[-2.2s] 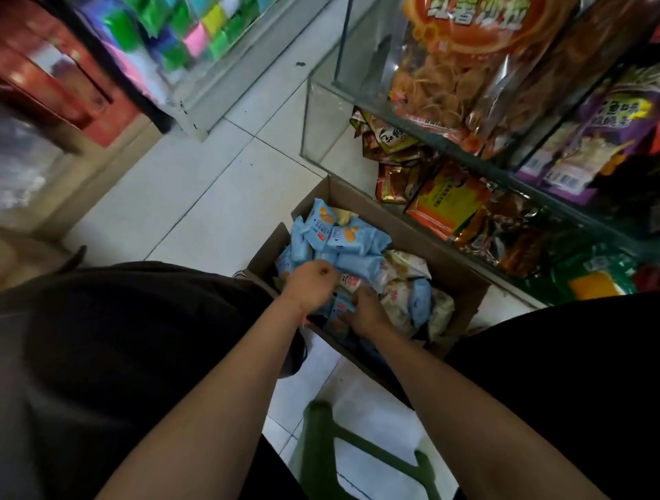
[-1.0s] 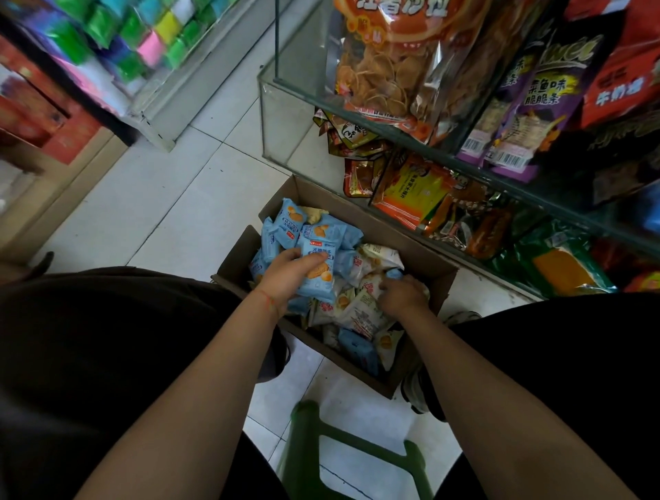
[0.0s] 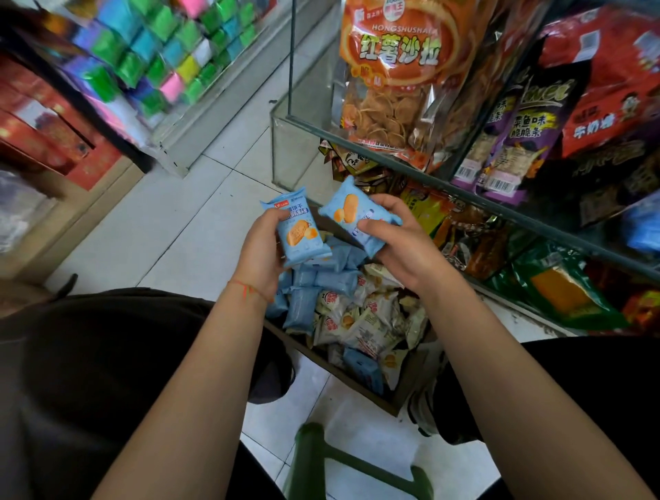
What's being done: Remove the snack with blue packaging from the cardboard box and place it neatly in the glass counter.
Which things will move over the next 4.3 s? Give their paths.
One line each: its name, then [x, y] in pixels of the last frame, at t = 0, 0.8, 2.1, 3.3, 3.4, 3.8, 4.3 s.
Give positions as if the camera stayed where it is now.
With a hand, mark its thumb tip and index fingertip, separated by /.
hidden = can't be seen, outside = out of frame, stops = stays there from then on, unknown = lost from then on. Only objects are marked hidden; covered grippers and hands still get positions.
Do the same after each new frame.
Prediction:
light blue snack packet: [298, 229] [298, 206] hidden hidden hidden hidden hidden
light blue snack packet: [359, 214] [334, 184] outside hidden hidden outside outside
left hand: [291, 212]/[303, 213] [331, 195]/[327, 180] outside unknown
right hand: [357, 224]/[367, 206] [346, 178]/[341, 166] outside unknown

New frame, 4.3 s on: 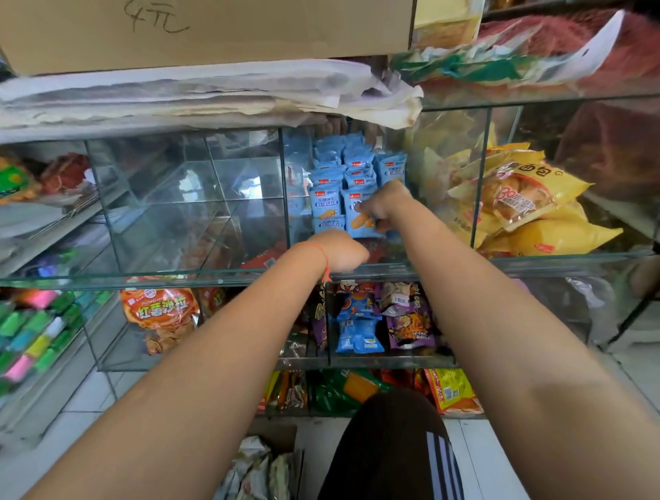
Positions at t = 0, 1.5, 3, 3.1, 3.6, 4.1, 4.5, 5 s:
light blue snack packet: [361, 213] [360, 198] stops
light blue snack packet: outside outside outside outside outside [102, 488] outside outside
light blue snack packet: [193, 481] [193, 481] [193, 481] [193, 481] [199, 484] [157, 426] [107, 441] [105, 442]
left hand: [354, 257]/[345, 261] [347, 255]/[332, 267] outside/[158, 493] outside/[163, 497] outside/[175, 498] [136, 453]/[137, 432] [107, 436]/[136, 415] [81, 431]/[112, 424]
right hand: [356, 211]/[364, 207] [324, 228]/[306, 215] [190, 479]/[197, 468] [183, 492]/[202, 463] outside/[219, 474] [157, 396]/[166, 413] [111, 401]/[115, 406] [85, 467]/[98, 423]

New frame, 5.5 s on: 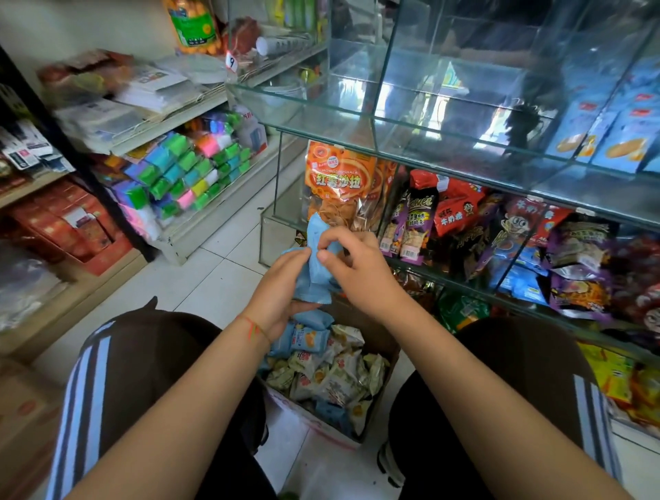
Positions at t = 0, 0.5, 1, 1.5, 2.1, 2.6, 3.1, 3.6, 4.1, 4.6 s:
light blue snack packet: [309, 280] [552, 137] [611, 233] [611, 237] outside outside outside outside outside outside
light blue snack packet: [322, 250] outside outside outside outside stops
left hand: [309, 247]/[321, 250] [523, 128]/[558, 113] [626, 224]/[608, 180] [620, 227]/[609, 184] outside outside outside/[654, 101] outside outside outside/[637, 196]
right hand: [321, 251]/[317, 248] [614, 86]/[602, 73] outside/[636, 125] outside/[615, 135] outside outside outside outside outside outside

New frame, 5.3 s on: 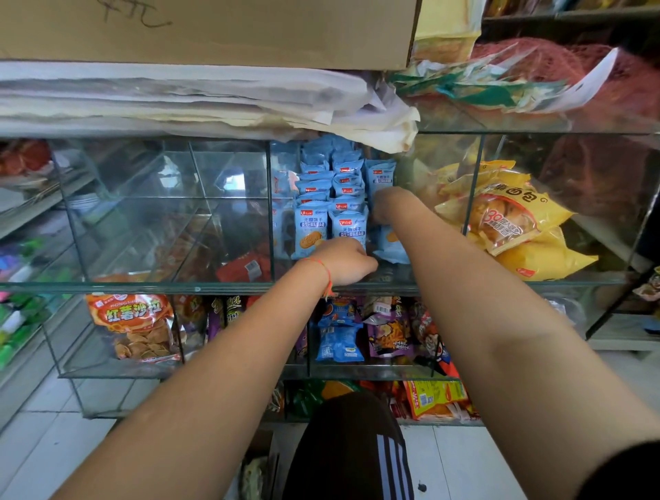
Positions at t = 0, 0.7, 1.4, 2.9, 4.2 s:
light blue snack packet: [391, 242] [382, 227] [383, 206] stops
right hand: [374, 224]/[383, 212] [386, 190]/[390, 157] [385, 202]/[386, 180] [387, 204]/[387, 171] [384, 193]/[386, 165]

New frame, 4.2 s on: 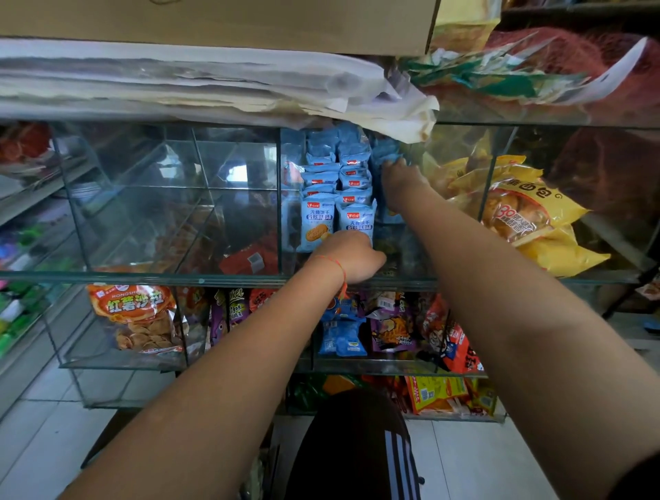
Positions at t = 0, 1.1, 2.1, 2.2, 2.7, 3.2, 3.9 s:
light blue snack packet: [388, 196] [388, 193] [385, 191] [385, 192] [387, 193] [363, 239] hidden
left hand: [377, 252]/[365, 265] [376, 249]/[365, 261] [376, 248]/[363, 260] [377, 248]/[363, 261] [379, 231]/[376, 244] [179, 428]/[167, 443] outside
right hand: [391, 187]/[394, 158] [397, 187]/[397, 163] [389, 191]/[394, 169] [390, 193]/[394, 171] [396, 179]/[402, 154] [173, 383]/[190, 390] [177, 489]/[184, 452]

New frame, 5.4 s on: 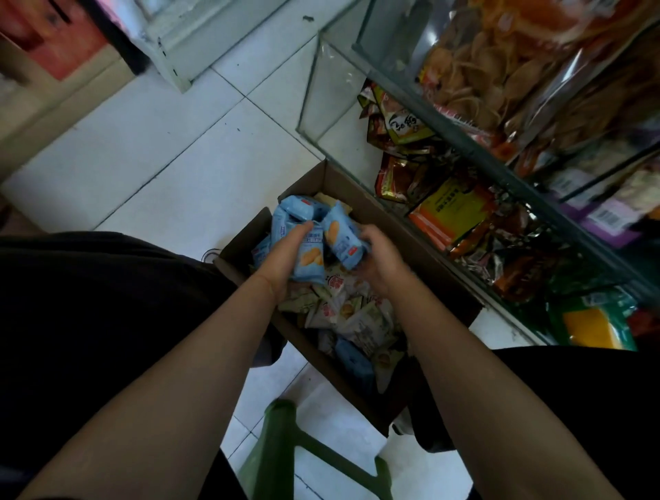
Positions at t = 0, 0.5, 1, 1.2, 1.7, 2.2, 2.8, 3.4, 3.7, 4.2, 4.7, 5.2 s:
light blue snack packet: [308, 253] [320, 248] [329, 255] [330, 256] [466, 172] hidden hidden hidden hidden hidden hidden hidden
light blue snack packet: [343, 236] [371, 231] [367, 249] [357, 237] [578, 164] hidden hidden hidden hidden hidden hidden hidden
left hand: [315, 224]/[321, 234] [326, 221]/[335, 224] [342, 227]/[352, 233] [349, 230]/[351, 230] [529, 131]/[523, 126] unknown
right hand: [355, 236]/[343, 236] [370, 239]/[363, 228] [376, 226]/[374, 219] [375, 224]/[376, 218] [583, 158]/[653, 136] unknown

